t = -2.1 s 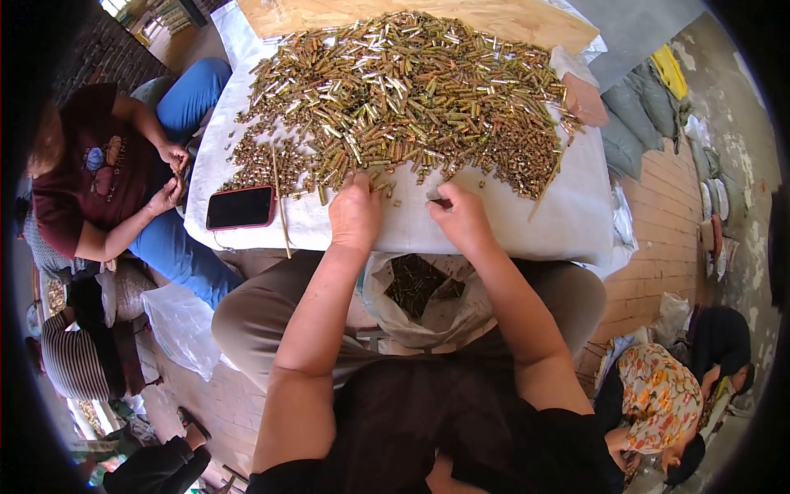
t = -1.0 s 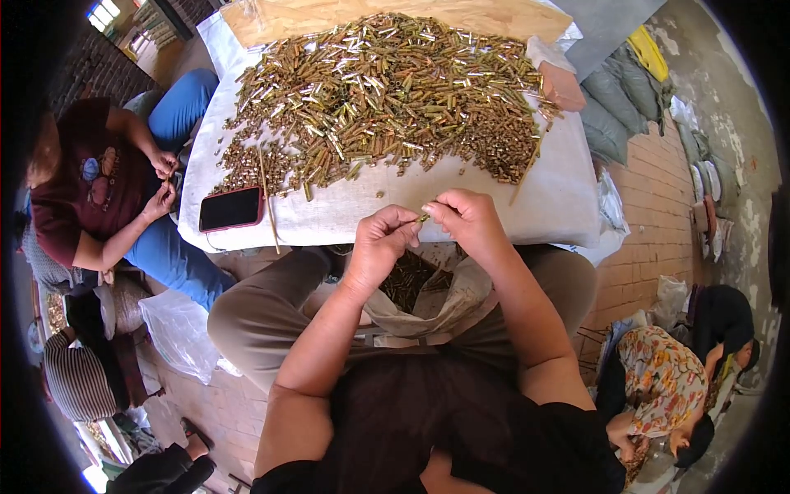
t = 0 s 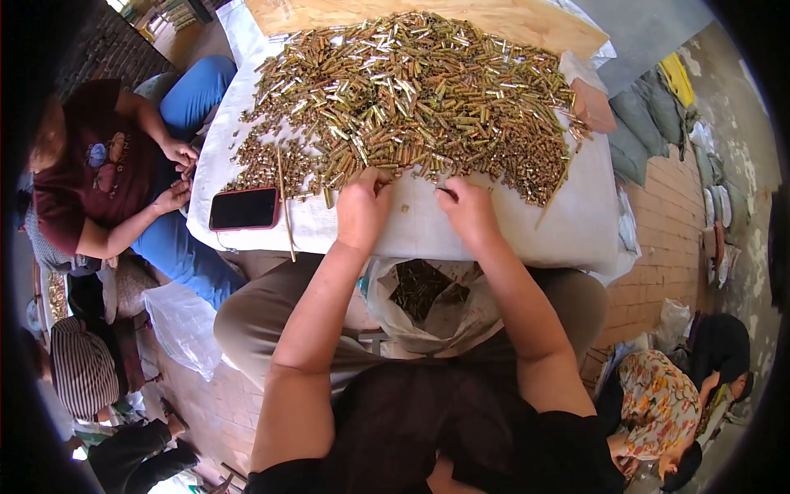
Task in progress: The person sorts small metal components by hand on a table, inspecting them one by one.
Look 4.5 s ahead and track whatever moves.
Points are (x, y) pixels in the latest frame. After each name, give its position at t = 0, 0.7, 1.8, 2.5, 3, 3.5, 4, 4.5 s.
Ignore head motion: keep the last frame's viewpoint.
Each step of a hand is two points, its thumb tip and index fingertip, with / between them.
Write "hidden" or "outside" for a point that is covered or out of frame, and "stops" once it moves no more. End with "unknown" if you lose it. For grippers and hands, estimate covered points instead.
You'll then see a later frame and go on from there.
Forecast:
brass-colored metal sleeve: (380, 184) (446, 229) hidden hidden hidden hidden hidden hidden
brass-colored metal sleeve: hidden hidden hidden (426, 202) (437, 215) (444, 221) (444, 223) hidden
left hand: (385, 186)/(379, 180) (440, 238)/(442, 236) (427, 220)/(427, 210) (423, 211)/(417, 204) (432, 225)/(437, 216) (439, 228)/(444, 222) (440, 228)/(445, 228) (436, 222)/(433, 211)
right hand: (438, 195)/(444, 195) (456, 219)/(456, 227) (439, 199)/(453, 199) (444, 204)/(448, 198) (453, 208)/(451, 211) (459, 209)/(455, 217) (453, 215)/(459, 222) (457, 193)/(472, 197)

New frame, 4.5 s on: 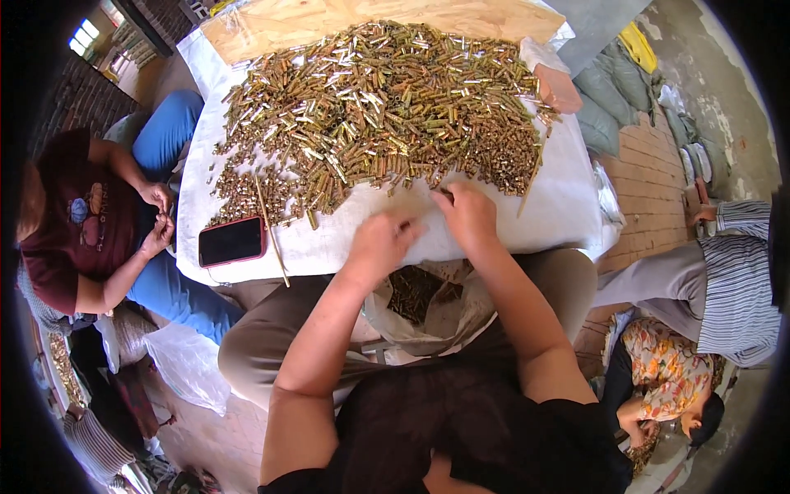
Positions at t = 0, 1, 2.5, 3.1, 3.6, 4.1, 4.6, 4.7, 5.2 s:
brass-colored metal sleeve: hidden hidden hidden hidden hidden (386, 222) (260, 301) (251, 304) (289, 282)
left hand: (417, 228)/(413, 217) (432, 225)/(429, 218) (428, 230)/(429, 227) (422, 220)/(417, 216) (405, 187)/(401, 183) (386, 232)/(384, 227) (267, 304)/(260, 304) (266, 308)/(258, 308) (291, 287)/(284, 293)
right hand: (433, 196)/(448, 197) (451, 199)/(442, 203) (439, 228)/(438, 228) (440, 190)/(448, 183) (424, 187)/(434, 182) (407, 212)/(403, 215) (367, 256)/(366, 253) (361, 262)/(360, 260) (299, 434)/(260, 433)

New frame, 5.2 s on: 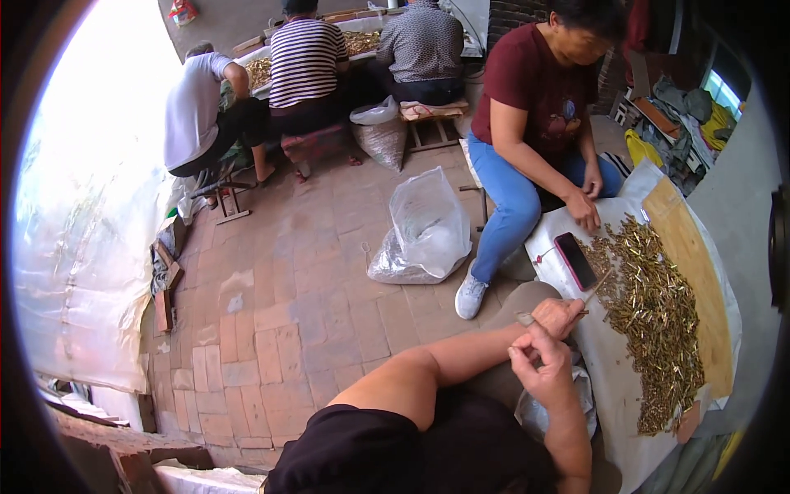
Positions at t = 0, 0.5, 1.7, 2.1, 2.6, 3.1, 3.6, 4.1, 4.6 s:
brass-colored metal sleeve: (581, 314) (584, 312) (591, 319) (591, 322) (590, 322) (583, 314) (615, 359) (618, 381) (617, 382)
left hand: (576, 316)/(572, 312) (581, 315)/(575, 311) (588, 323)/(582, 318) (586, 327)/(582, 320) (586, 324)/(582, 319) (579, 321)/(574, 316) (610, 361)/(612, 358) (613, 384)/(618, 380) (611, 385)/(612, 384)
right hand: (515, 349)/(524, 316) (484, 364)/(483, 351) (475, 354)/(476, 330) (475, 355)/(474, 335) (476, 353)/(475, 335) (517, 356)/(515, 350) (624, 376)/(617, 380) (622, 388)/(618, 388) (629, 380)/(622, 382)

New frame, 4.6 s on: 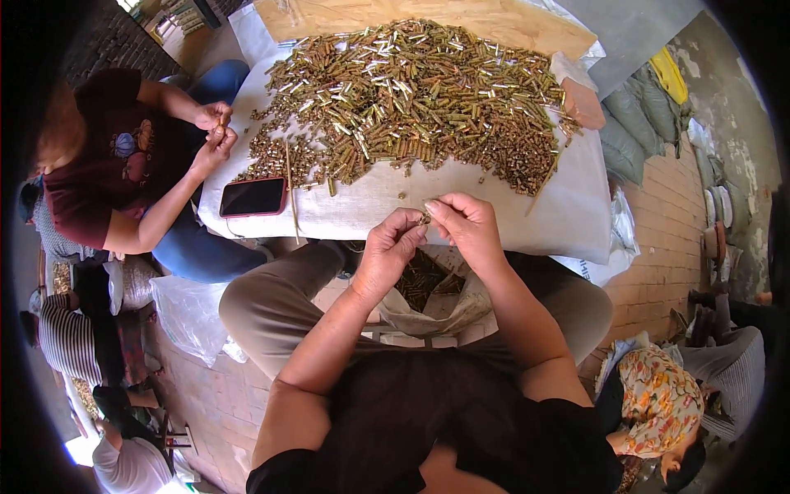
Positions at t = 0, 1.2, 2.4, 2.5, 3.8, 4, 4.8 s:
brass-colored metal sleeve: hidden hidden (425, 201) (425, 201) (428, 219) hidden hidden
left hand: (422, 230)/(425, 223) (417, 235)/(415, 227) (427, 200)/(426, 195) (426, 200)/(426, 195) (428, 223)/(427, 220) (423, 223)/(422, 219) (431, 206)/(428, 202)
right hand: (433, 204)/(429, 212) (419, 202)/(428, 197) (439, 205)/(436, 205) (438, 206)/(435, 206) (434, 211)/(446, 218) (427, 214)/(441, 222) (452, 194)/(452, 196)

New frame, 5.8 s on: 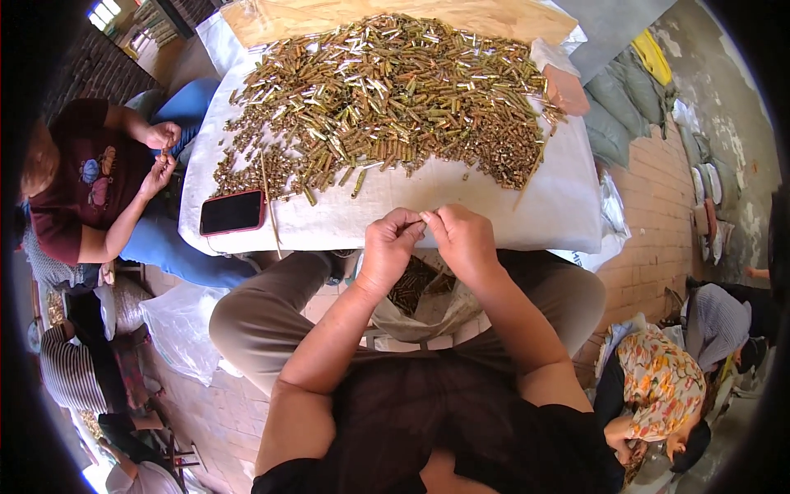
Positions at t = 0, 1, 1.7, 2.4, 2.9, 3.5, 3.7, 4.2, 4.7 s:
brass-colored metal sleeve: hidden (414, 208) (432, 224) hidden hidden hidden hidden hidden hidden
brass-colored metal sleeve: hidden hidden hidden hidden (397, 183) (432, 216) (435, 220) (433, 225) (412, 229)
left hand: (422, 226)/(423, 227) (412, 217)/(407, 215) (429, 231)/(428, 230) (392, 194)/(390, 184) (395, 191)/(390, 187) (427, 224)/(428, 221) (428, 230)/(429, 228) (429, 233)/(430, 231) (417, 225)/(414, 223)
right hand: (428, 216)/(443, 222) (433, 193)/(429, 199) (439, 211)/(448, 224) (425, 175)/(440, 177) (427, 184)/(434, 186) (445, 203)/(444, 213) (444, 207)/(449, 222) (439, 216)/(450, 225) (420, 198)/(435, 204)

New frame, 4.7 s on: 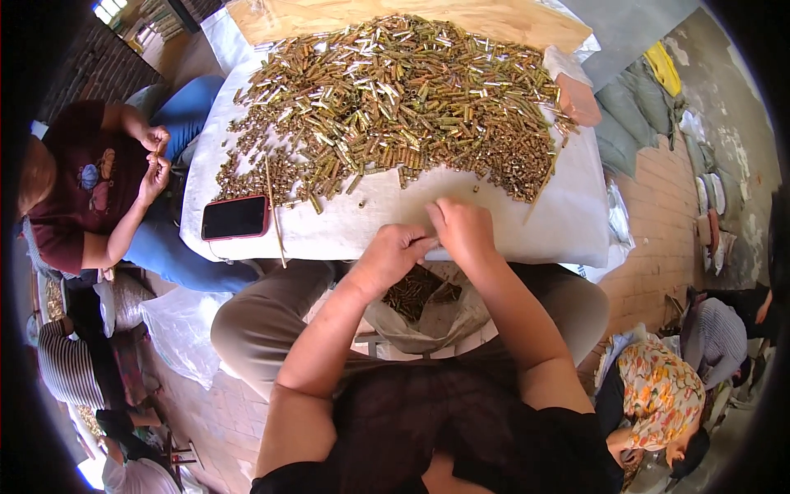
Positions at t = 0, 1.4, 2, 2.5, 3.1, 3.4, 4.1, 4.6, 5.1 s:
left hand: (425, 235)/(423, 233) (436, 230)/(439, 227) (434, 231)/(437, 234) (439, 232)/(440, 236) (432, 236)/(434, 237) (436, 236)/(440, 234) (443, 246)/(448, 242) (438, 246)/(441, 243) (463, 143)/(469, 113)
right hand: (429, 208)/(444, 214) (456, 216)/(453, 227) (451, 219)/(456, 233) (451, 220)/(461, 237) (444, 223)/(450, 234) (451, 220)/(448, 228) (453, 221)/(465, 239) (442, 229)/(464, 244) (466, 174)/(483, 150)

